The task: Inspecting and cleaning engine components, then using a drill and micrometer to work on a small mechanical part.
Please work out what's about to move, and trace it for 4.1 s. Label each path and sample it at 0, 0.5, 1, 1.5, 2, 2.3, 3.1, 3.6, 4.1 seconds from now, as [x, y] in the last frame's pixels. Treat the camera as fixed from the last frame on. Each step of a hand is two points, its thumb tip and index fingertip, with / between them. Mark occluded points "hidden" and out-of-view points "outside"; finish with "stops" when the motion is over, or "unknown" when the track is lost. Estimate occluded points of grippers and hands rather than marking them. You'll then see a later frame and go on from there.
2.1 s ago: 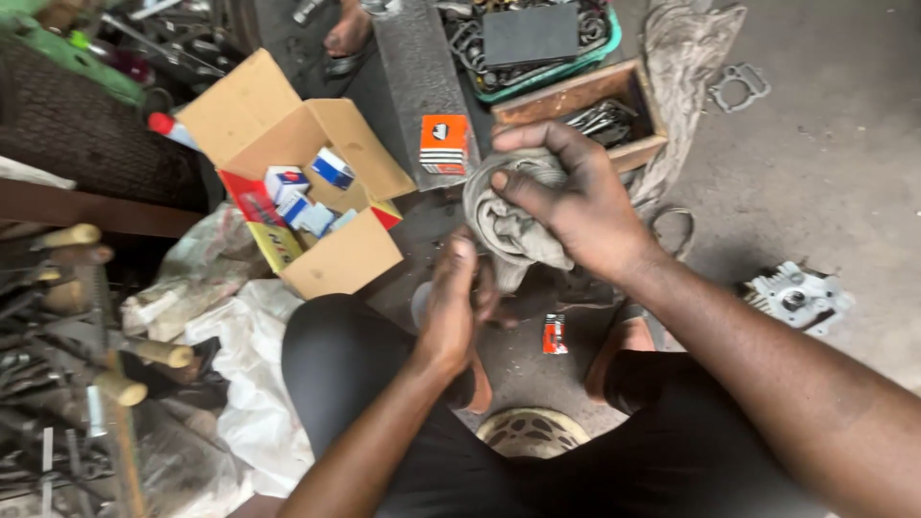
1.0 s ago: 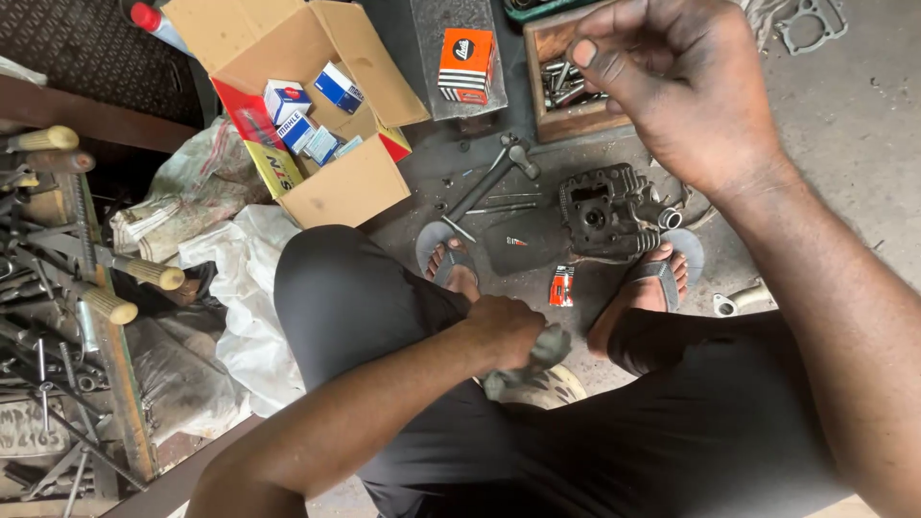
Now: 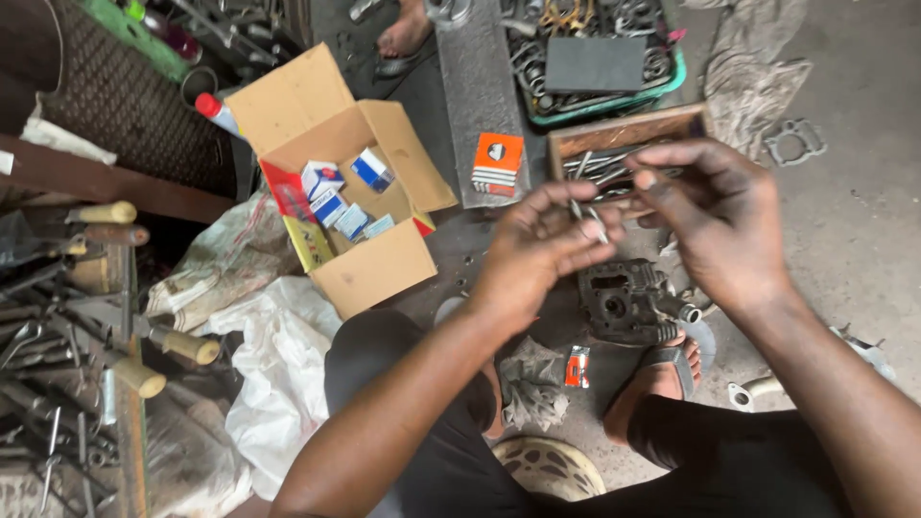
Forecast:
small metal valve guides: [587, 219] [597, 264] hidden hidden hidden hidden outside outside outside
micrometer with blue frame: hidden hidden hidden outside outside outside [45, 488] [42, 504] outside
left hand: [588, 217]/[595, 187] [586, 267]/[594, 256] [502, 321]/[507, 317] outside outside outside outside outside outside
right hand: [649, 179]/[645, 156] [575, 177]/[576, 155] [566, 350]/[557, 338] outside outside outside [49, 481]/[33, 466] [68, 517]/[50, 488] outside

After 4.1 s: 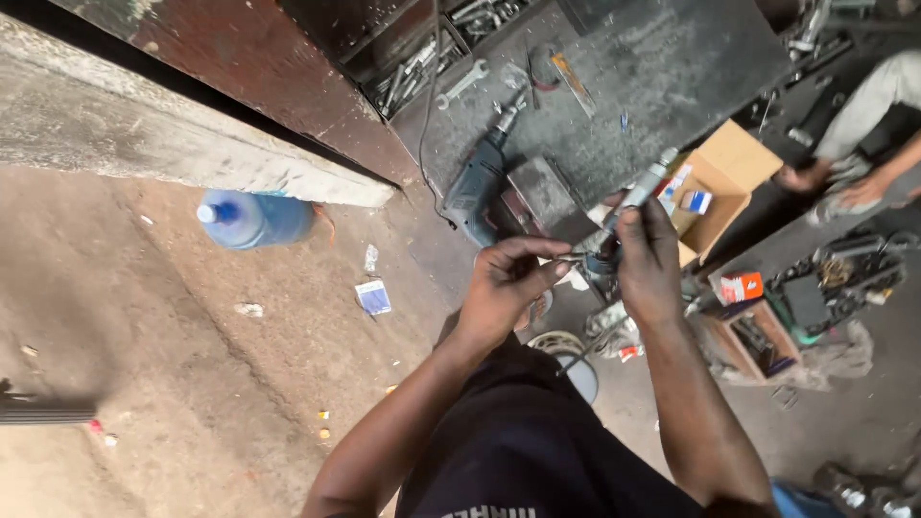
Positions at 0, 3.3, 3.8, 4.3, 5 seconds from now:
small metal valve guides: [571, 258] hidden [558, 403] [476, 329] [468, 357]
micrometer with blue frame: [627, 211] hidden [610, 334] [495, 295] [493, 348]
left hand: [563, 270]/[565, 254] [707, 426]/[693, 391] [591, 419]/[583, 390] [480, 341]/[482, 319] [467, 368]/[476, 348]

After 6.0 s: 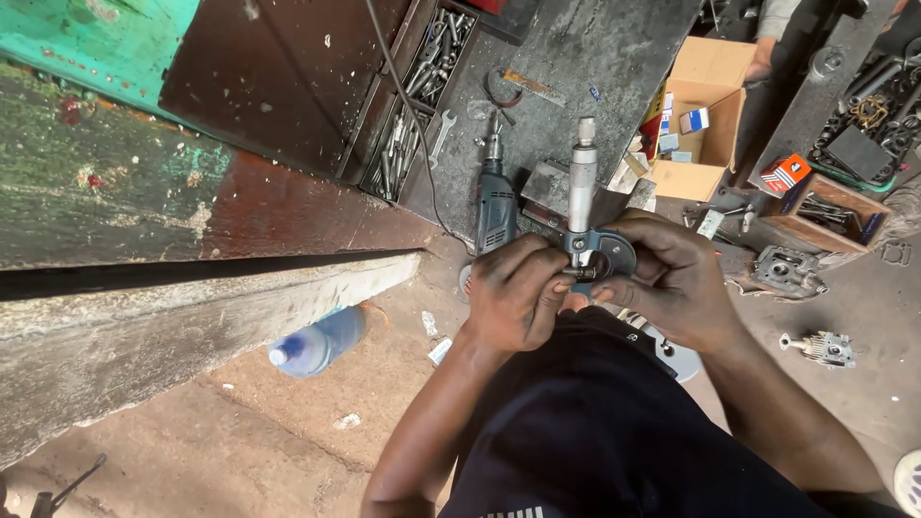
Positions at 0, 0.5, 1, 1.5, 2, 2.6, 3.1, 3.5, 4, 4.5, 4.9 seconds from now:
small metal valve guides: [577, 272] [575, 274] [514, 244] [519, 265] [559, 259] [588, 272] [598, 281] [600, 287] [599, 288] [602, 282] [601, 304]
micrometer with blue frame: [583, 213] [629, 276] [588, 231] [601, 220] [611, 232] [623, 239] [628, 243] [631, 256] [630, 271] [638, 245] [642, 287]
left hand: [576, 273]/[566, 260] [559, 271]/[555, 281] [512, 235]/[515, 208] [525, 258]/[521, 238] [545, 249]/[545, 236] [580, 271]/[568, 260] [587, 282]/[585, 270] [586, 282]/[589, 274] [589, 278]/[590, 280] [596, 277]/[594, 271] [604, 303]/[593, 294]
right hand: [605, 282]/[604, 237] [597, 295]/[604, 280] [596, 271]/[595, 254] [611, 256]/[596, 239] [609, 275]/[608, 239] [604, 288]/[615, 247] [611, 298]/[624, 260] [609, 301]/[624, 273] [608, 303]/[632, 283] [605, 292]/[631, 266] [598, 323]/[606, 312]

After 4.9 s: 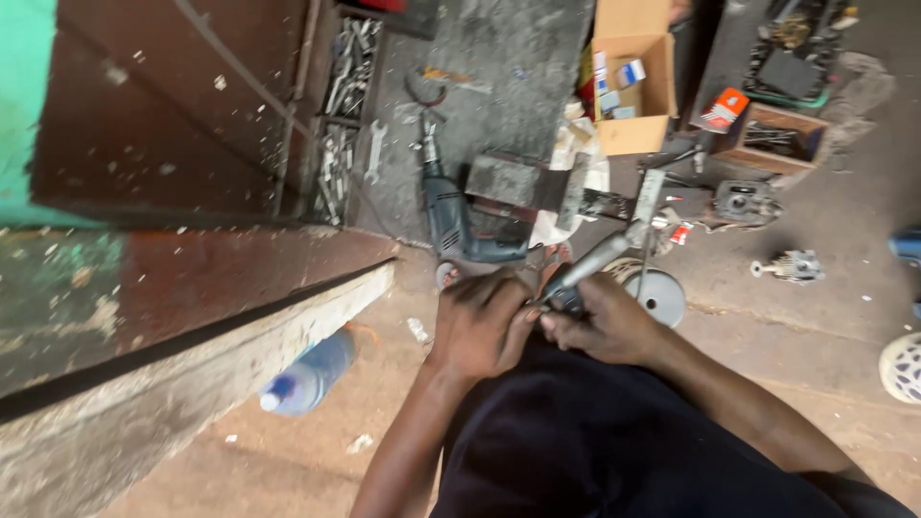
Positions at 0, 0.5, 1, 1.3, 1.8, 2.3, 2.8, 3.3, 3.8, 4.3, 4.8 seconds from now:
small metal valve guides: [534, 305] [538, 304] [522, 312] [528, 316] [532, 320] [537, 322] [538, 314] [534, 309] [454, 264] [478, 279] [536, 302]
micrometer with blue frame: [580, 272] [577, 282] [573, 262] [566, 274] [575, 287] [575, 301] [573, 271] [569, 282] [571, 273] stops
left hand: [536, 303]/[525, 297] [531, 296]/[524, 307] [507, 296]/[503, 295] [522, 312]/[509, 309] [526, 312]/[513, 319] [531, 301]/[529, 322] [531, 308]/[530, 314] [527, 292]/[531, 322] [446, 264]/[449, 239] [491, 274]/[489, 262] [526, 304]/[524, 287]
right hand: [547, 316]/[552, 304] [539, 324]/[550, 306] [537, 315]/[545, 299] [537, 334]/[544, 310] [545, 335]/[553, 314] [547, 341]/[553, 315] [546, 328]/[563, 314] [541, 327]/[548, 313] [546, 312]/[563, 316] [541, 311]/[555, 300] [542, 326]/[544, 287]

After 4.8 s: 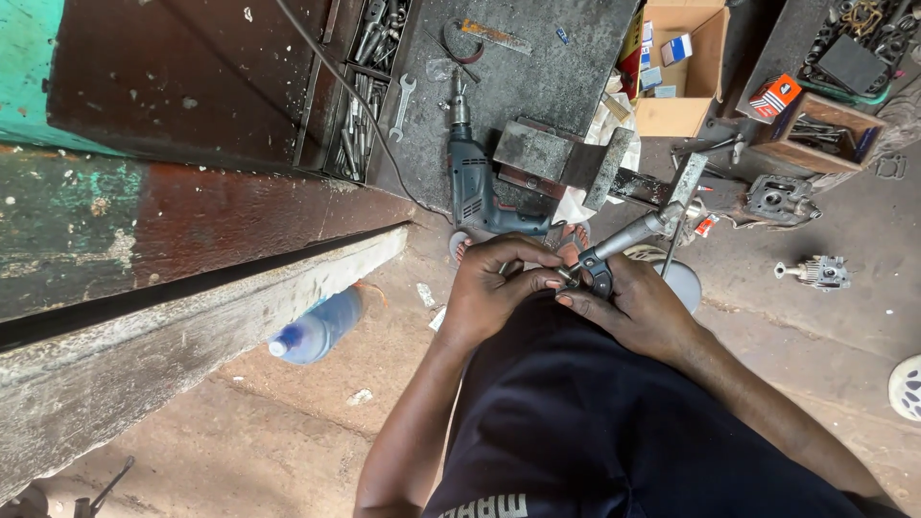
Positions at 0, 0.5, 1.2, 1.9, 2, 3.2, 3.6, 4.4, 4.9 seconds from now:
small metal valve guides: [566, 276] [571, 283] [571, 279] [567, 277] [565, 272] [522, 240] [485, 224] [489, 241] [571, 267]
left hand: [555, 277]/[556, 259] [565, 281]/[569, 271] [564, 274]/[563, 284] [564, 266]/[568, 268] [558, 258]/[560, 267] [519, 243]/[529, 225] [468, 229]/[482, 207] [468, 248]/[481, 233] [561, 269]/[557, 252]
right hand: [567, 302]/[574, 262] [573, 299]/[583, 277] [571, 300]/[584, 279] [572, 291]/[586, 281] [570, 295]/[583, 284] [567, 284]/[583, 273] [563, 287]/[581, 274] [558, 290]/[573, 277] [569, 295]/[580, 258]

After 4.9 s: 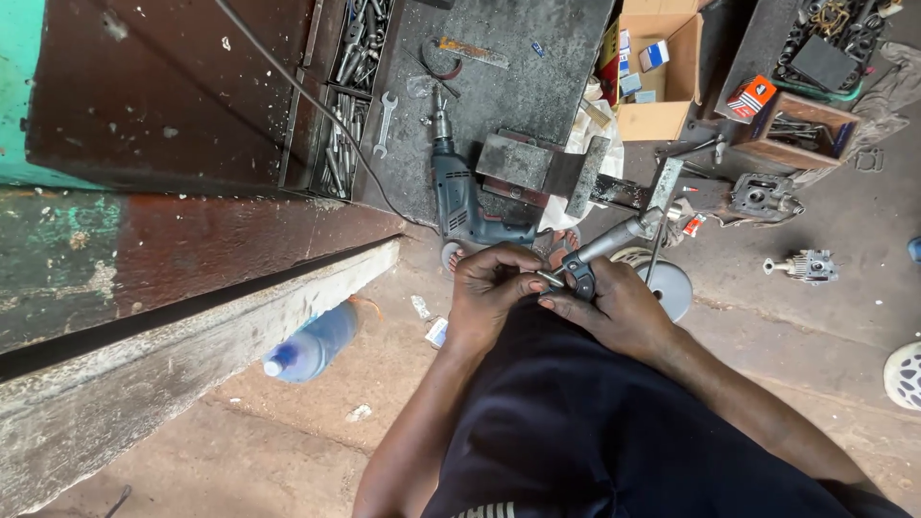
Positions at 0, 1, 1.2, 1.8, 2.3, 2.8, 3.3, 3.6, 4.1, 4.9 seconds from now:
small metal valve guides: [550, 278] [551, 294] [552, 297] [549, 296] [502, 311] [497, 319] hidden hidden hidden [422, 51]
micrometer with blue frame: [593, 250] [592, 272] [590, 279] [590, 272] [557, 282] [558, 305] [568, 234] [522, 117] [488, 49] [491, 48]
blue-grey electric drill: [455, 191] [455, 191] [455, 191] [455, 191] [455, 191] [455, 191] [455, 191] [455, 191] [455, 191] [427, 137]
left hand: [540, 280]/[535, 264] [543, 288]/[545, 281] [545, 291]/[543, 289] [545, 284]/[536, 297] [497, 297]/[498, 300] [495, 303]/[490, 314] [466, 216]/[486, 213] [432, 137]/[431, 138] [419, 65]/[413, 44] [429, 116]/[399, 99]
right hand: [550, 305]/[559, 267] [552, 316]/[559, 290] [552, 318]/[557, 289] [548, 321]/[562, 306] [517, 329]/[532, 318] [517, 336]/[536, 341] [539, 266]/[558, 270] [503, 140]/[533, 139] [492, 71]/[505, 69] [448, 110]/[452, 103]

